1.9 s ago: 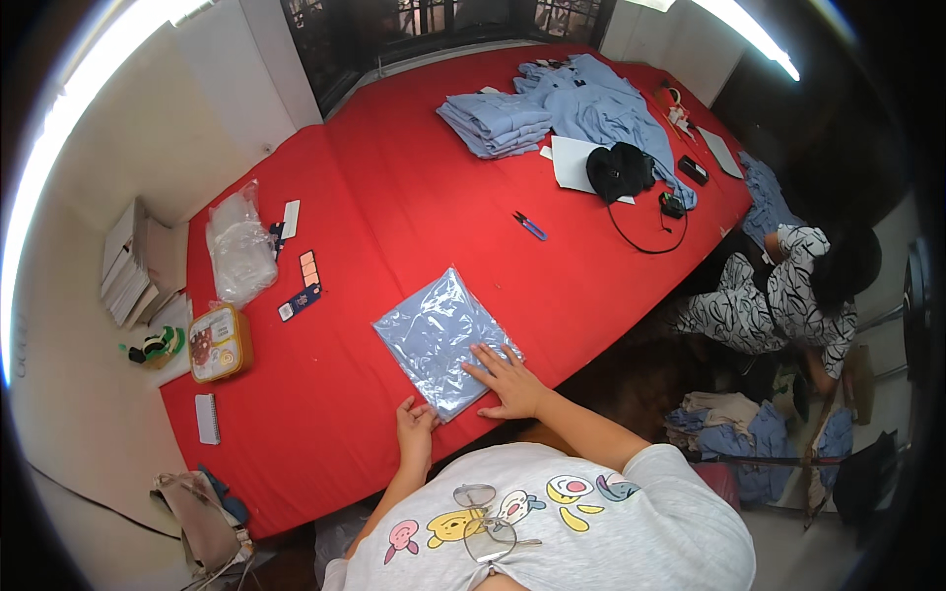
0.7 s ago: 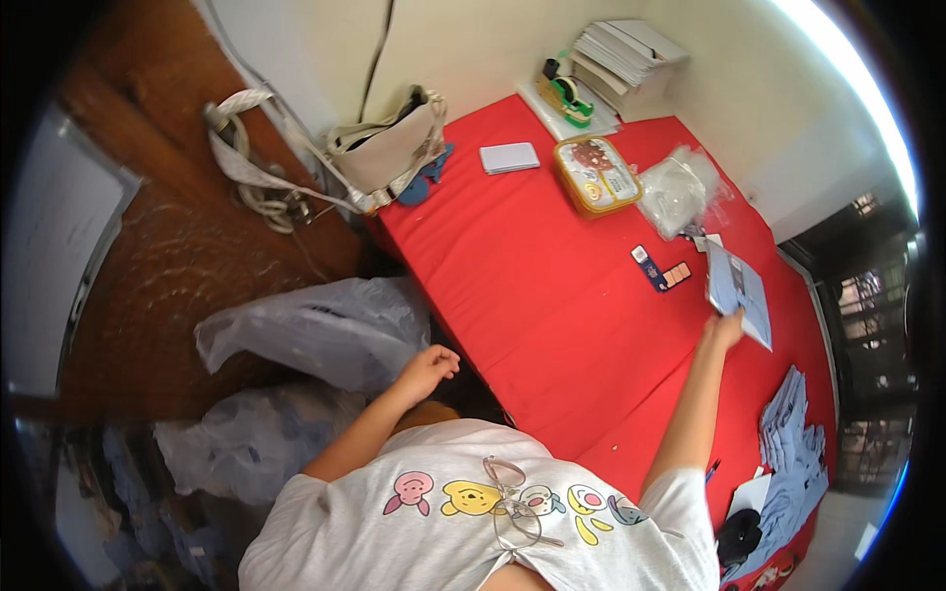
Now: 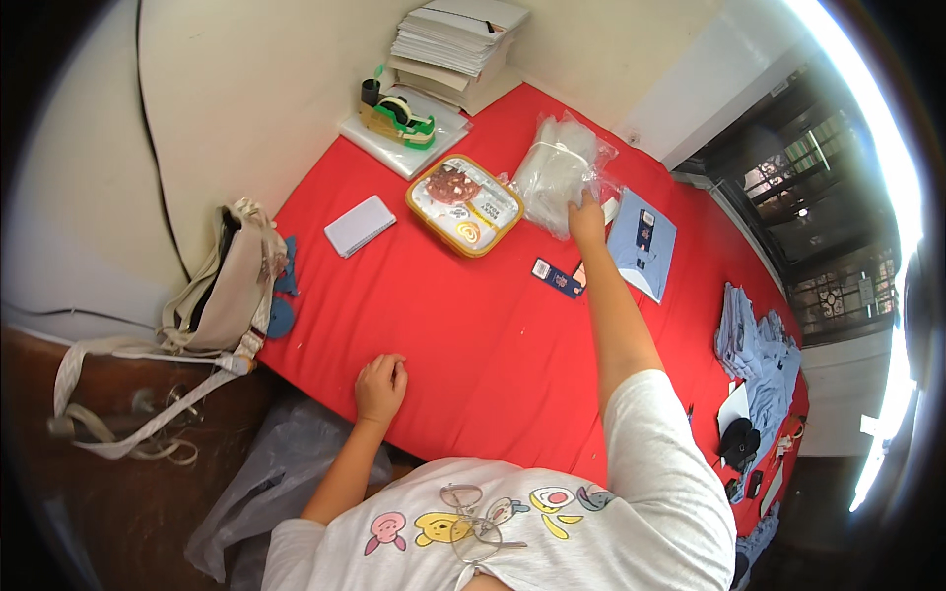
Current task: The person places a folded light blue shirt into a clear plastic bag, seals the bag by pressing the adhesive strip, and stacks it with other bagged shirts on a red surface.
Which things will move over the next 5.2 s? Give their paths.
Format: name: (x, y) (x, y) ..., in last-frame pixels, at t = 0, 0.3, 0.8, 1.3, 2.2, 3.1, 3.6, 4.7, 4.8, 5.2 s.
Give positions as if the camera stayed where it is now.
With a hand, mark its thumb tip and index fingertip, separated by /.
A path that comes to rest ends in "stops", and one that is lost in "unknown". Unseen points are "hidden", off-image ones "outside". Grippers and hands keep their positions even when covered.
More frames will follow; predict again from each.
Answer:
bundle of clear plastic bags: (560, 173) (551, 175) (550, 168) (549, 167) (557, 180) (554, 182) (558, 189) (571, 202) stops
left hand: (399, 365)/(400, 362) (393, 374)/(395, 370) (389, 372)/(392, 367) (389, 371)/(392, 367) (388, 371)/(390, 367) (387, 371)/(389, 367) (385, 368)/(388, 364) (390, 441)/(386, 435) (381, 478)/(377, 470) outside
right hand: (571, 199)/(575, 194) (574, 198)/(571, 201) (539, 224)/(545, 206) (540, 221)/(551, 205) (557, 245)/(562, 234) (568, 232)/(570, 232) (569, 259)/(568, 262) outside outside outside

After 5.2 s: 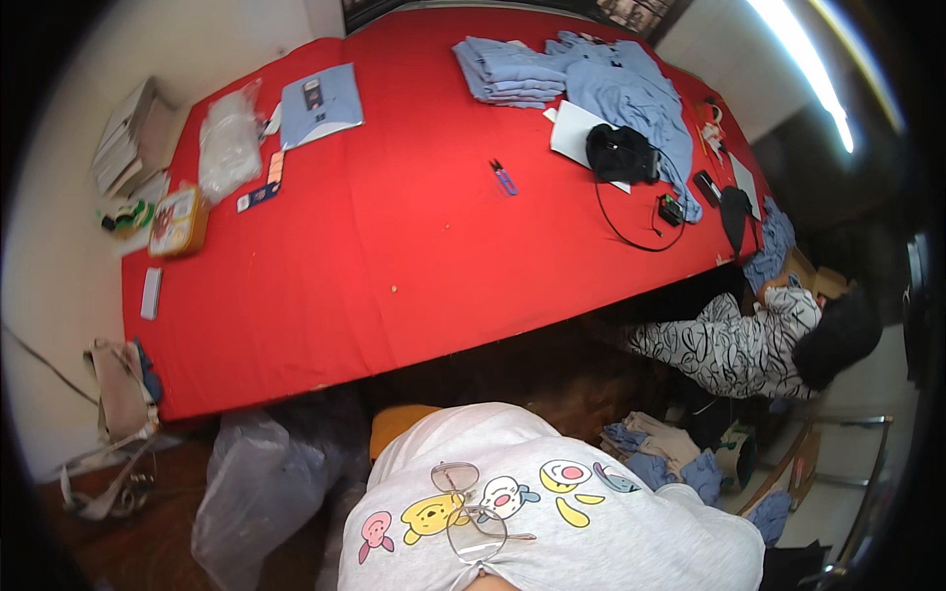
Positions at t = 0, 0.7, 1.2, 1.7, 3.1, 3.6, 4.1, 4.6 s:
left hand: (359, 518)/(373, 489) outside (446, 570)/(480, 527) (356, 493)/(346, 490) (247, 139)/(244, 141) (253, 159)/(248, 148) (253, 142)/(255, 143) (264, 160)/(269, 152)
right hand: (659, 452)/(656, 455) (658, 434)/(656, 435) (610, 441)/(609, 441) (538, 324)/(537, 312) (268, 176)/(275, 174) (277, 161)/(277, 170) (258, 158)/(261, 166) (278, 156)/(277, 163)

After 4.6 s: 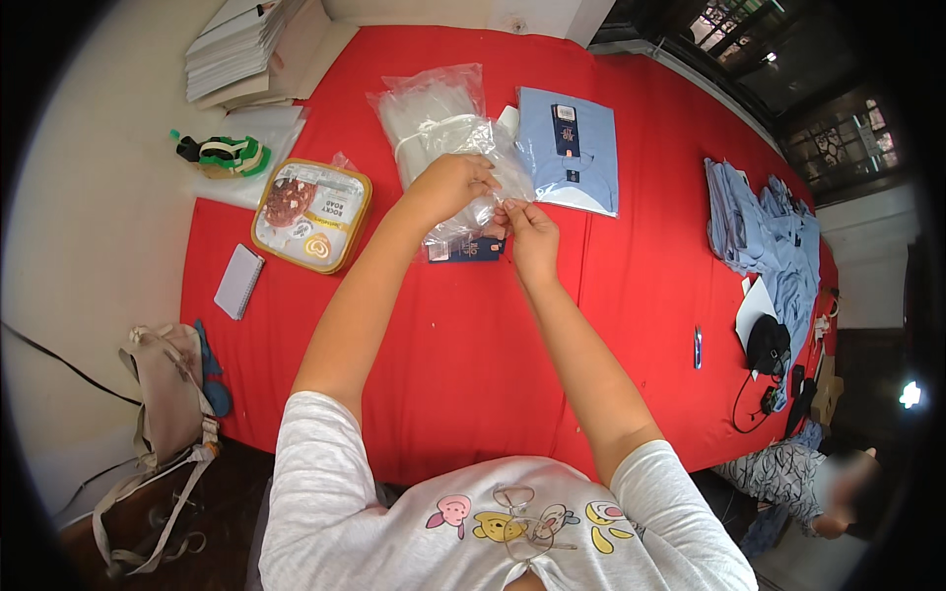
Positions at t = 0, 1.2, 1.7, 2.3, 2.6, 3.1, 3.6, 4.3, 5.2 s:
bundle of clear plastic bags: (445, 146) (434, 165) (425, 180) (449, 194) (434, 192) (408, 158) stops
clear plastic bag: hidden (495, 227) (524, 244) (523, 275) (511, 268) (501, 357) (607, 428) (574, 401) (576, 390)
left hand: (487, 192)/(495, 182) (494, 187)/(492, 153) (493, 197)/(483, 176) (506, 255)/(513, 215) (485, 276)/(502, 199) (388, 185)/(434, 146) (550, 415)/(563, 383) (545, 394)/(535, 393) (542, 370)/(540, 374)
right hand: (509, 198)/(500, 203) (501, 263)/(501, 266) (561, 286)/(562, 287) (535, 308)/(574, 275) (482, 342)/(494, 342) (511, 429)/(521, 425) (663, 426)/(661, 398) (624, 401)/(617, 408) (628, 390)/(622, 400)

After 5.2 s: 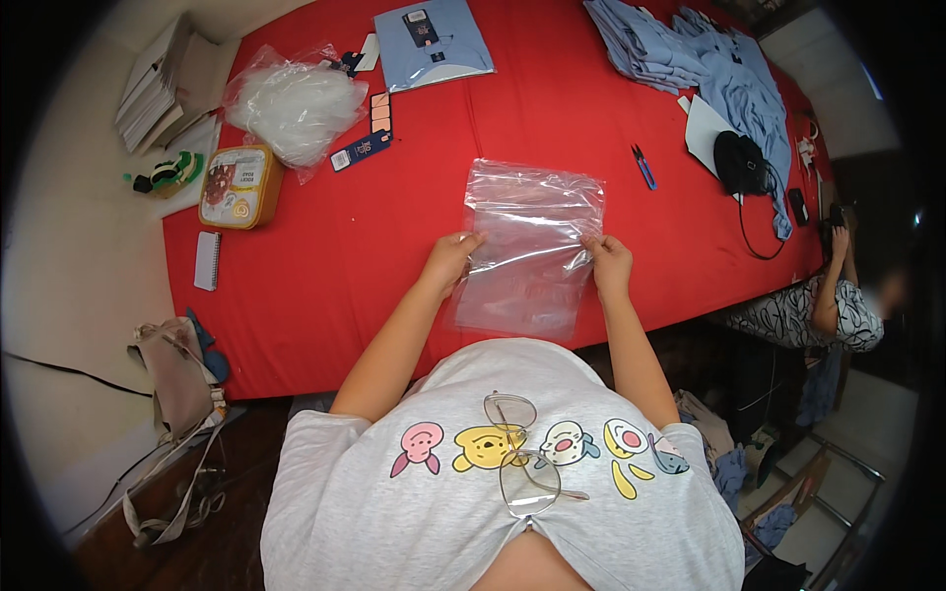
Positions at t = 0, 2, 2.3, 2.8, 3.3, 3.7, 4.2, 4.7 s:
clear plastic bag: (529, 248) (650, 242) (693, 261) (687, 323) (695, 312) (696, 314) (692, 281) (645, 315)
clear plastic bag: (526, 254) (342, 253) stops
folded light blue shirt with tag: (647, 38) (647, 38) (647, 38) (647, 38) (649, 37) (634, 37) (518, 201) (538, 262)
left hand: (481, 235)/(486, 243) (372, 243)/(341, 212) (474, 157)/(457, 131) (593, 54)/(578, 47) (652, 62)/(669, 39) (633, 47)/(654, 38) (515, 263)/(534, 233) (531, 314)/(526, 282)
right hand: (588, 235)/(588, 248) (703, 266)/(704, 263) (730, 284)/(728, 282) (705, 317)/(696, 316) (708, 294)/(702, 298) (711, 288)/(704, 284) (719, 279)/(714, 272) (670, 303)/(678, 298)

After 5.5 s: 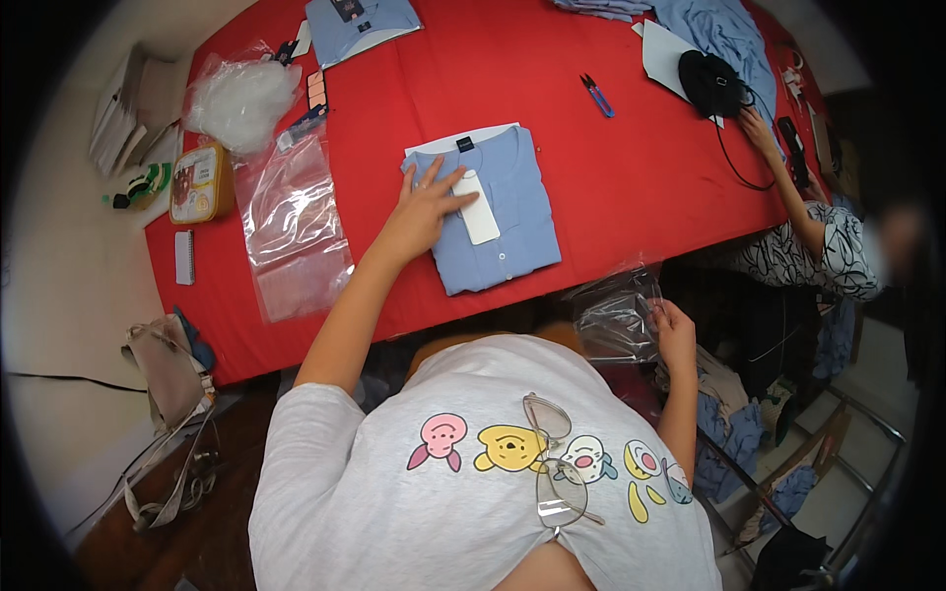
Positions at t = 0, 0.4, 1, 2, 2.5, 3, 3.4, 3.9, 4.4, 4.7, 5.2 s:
clear plastic bag: (616, 315) (597, 269) (576, 323) (623, 295) (644, 289) (643, 313) (558, 335) (500, 308) (523, 337) (523, 329) (551, 330)
folded light blue shirt with tag: (485, 210) (480, 204) (480, 202) (490, 209) (490, 209) (490, 209) (490, 209) (481, 207) (505, 252) stops
left hand: (443, 205)/(466, 187) (549, 295)/(556, 220) (476, 210)/(454, 199) (598, 275)/(564, 229) (665, 284)/(635, 212) (643, 283)/(633, 285) (532, 335)/(519, 350) (458, 149)/(446, 129) (497, 204)/(485, 183) (486, 187)/(474, 170) (539, 354)/(530, 335)
right hand: (655, 312)/(652, 305) (643, 265)/(629, 255) (630, 323)/(621, 317) (664, 307)/(654, 269) (692, 281)/(690, 270) (667, 283)/(664, 273) (600, 322)/(596, 314) (553, 299)/(548, 295) (572, 316)/(566, 315) stops

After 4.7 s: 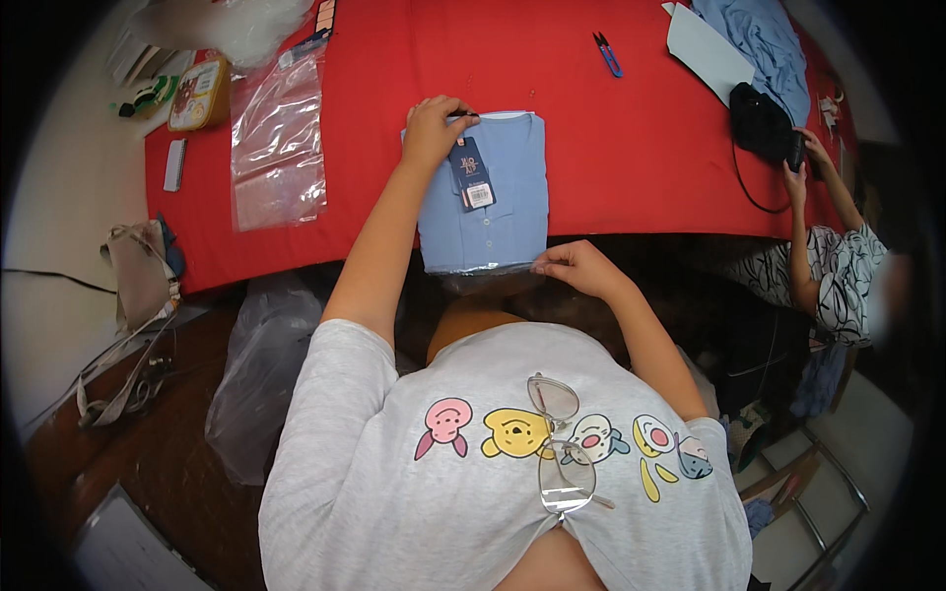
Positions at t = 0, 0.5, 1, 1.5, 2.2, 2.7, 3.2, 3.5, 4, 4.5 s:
clear plastic bag: (485, 278) (513, 284) (497, 254) (482, 254) (477, 230) (478, 212) (469, 205) stops
folded light blue shirt with tag: (483, 192) (477, 190) (477, 190) (477, 190) (474, 185) (476, 191) (467, 198) stops
left hand: (474, 127)/(465, 109) (495, 305)/(490, 285) (438, 274)/(435, 274) (408, 223)/(405, 228) (417, 185)/(414, 179) (416, 167)/(411, 162) (413, 143)/(408, 140) (428, 172)/(431, 164) (445, 181)/(431, 185) (425, 144)/(432, 144)
right hand: (541, 268)/(535, 266) (545, 272)/(539, 268) (549, 218)/(541, 213) (529, 217)/(530, 209) (531, 191)/(536, 184) (543, 163)/(545, 158) (522, 111)/(524, 109) (461, 143)/(470, 141) (466, 157)/(481, 147) (464, 176)/(466, 156)

